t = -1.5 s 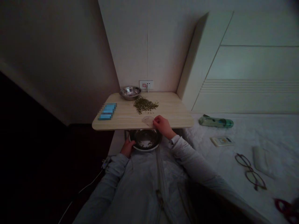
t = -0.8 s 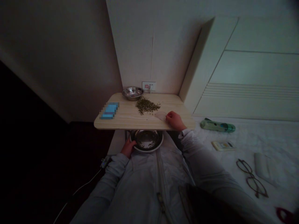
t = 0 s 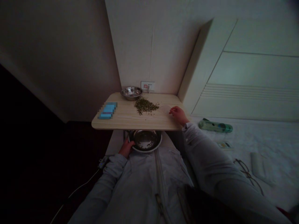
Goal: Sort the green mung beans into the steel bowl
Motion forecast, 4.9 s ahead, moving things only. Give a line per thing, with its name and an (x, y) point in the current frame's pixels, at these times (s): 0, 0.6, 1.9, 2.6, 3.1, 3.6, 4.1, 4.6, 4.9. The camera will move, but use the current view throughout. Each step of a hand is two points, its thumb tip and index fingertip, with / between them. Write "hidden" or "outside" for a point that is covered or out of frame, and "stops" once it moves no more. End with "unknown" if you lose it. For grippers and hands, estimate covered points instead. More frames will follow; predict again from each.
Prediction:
clear plastic protractor: (165, 110) (152, 116) (149, 118) (145, 121) (145, 122) (146, 119) (156, 117) (163, 114) (165, 110)
right hand: (170, 110)/(171, 111) (157, 115)/(157, 116) (155, 117)/(154, 118) (151, 118)/(150, 118) (150, 120)/(149, 120) (150, 120)/(152, 120) (160, 118)/(162, 119) (168, 114)/(170, 115) (168, 111)/(169, 112)

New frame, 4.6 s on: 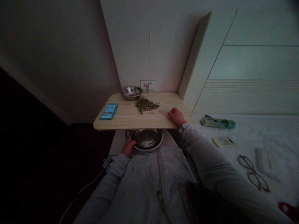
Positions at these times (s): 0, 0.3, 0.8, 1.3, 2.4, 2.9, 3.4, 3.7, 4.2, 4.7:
clear plastic protractor: (164, 112) (165, 108) (163, 114) (164, 104) (151, 114) (146, 108) (143, 110) (144, 112) (145, 116) (145, 114)
right hand: (169, 112)/(170, 113) (169, 110)/(170, 110) (171, 115)/(169, 115) (170, 107)/(168, 106) (157, 115)/(155, 114) (149, 109)/(147, 108) (148, 112)/(145, 111) (150, 114)/(146, 112) (153, 117)/(149, 115) (152, 116)/(149, 114)

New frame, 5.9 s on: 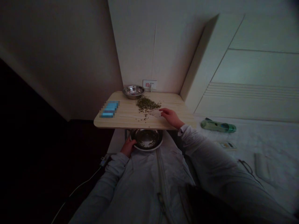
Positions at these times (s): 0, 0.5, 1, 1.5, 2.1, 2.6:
clear plastic protractor: (155, 113) (155, 117) (150, 119) (149, 122) (146, 116) (145, 116)
right hand: (162, 113)/(159, 111) (162, 117)/(159, 115) (157, 119)/(154, 117) (157, 121)/(152, 120) (154, 117)/(150, 115) (151, 117)/(148, 115)

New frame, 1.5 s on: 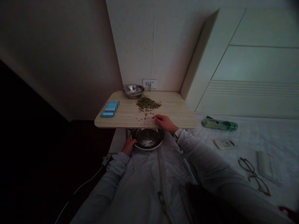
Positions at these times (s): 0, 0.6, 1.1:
clear plastic protractor: (149, 121) (146, 115) (144, 116)
right hand: (157, 120)/(152, 119) (154, 116)/(150, 114) (151, 116)/(148, 114)

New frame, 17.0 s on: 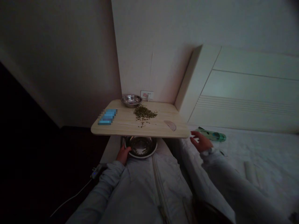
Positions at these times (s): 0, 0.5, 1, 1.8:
clear plastic protractor: (171, 125) (172, 125) (186, 124) (147, 120)
right hand: (191, 138)/(190, 133) (173, 125)/(174, 125) (186, 125)/(187, 121) (152, 121)/(150, 118)

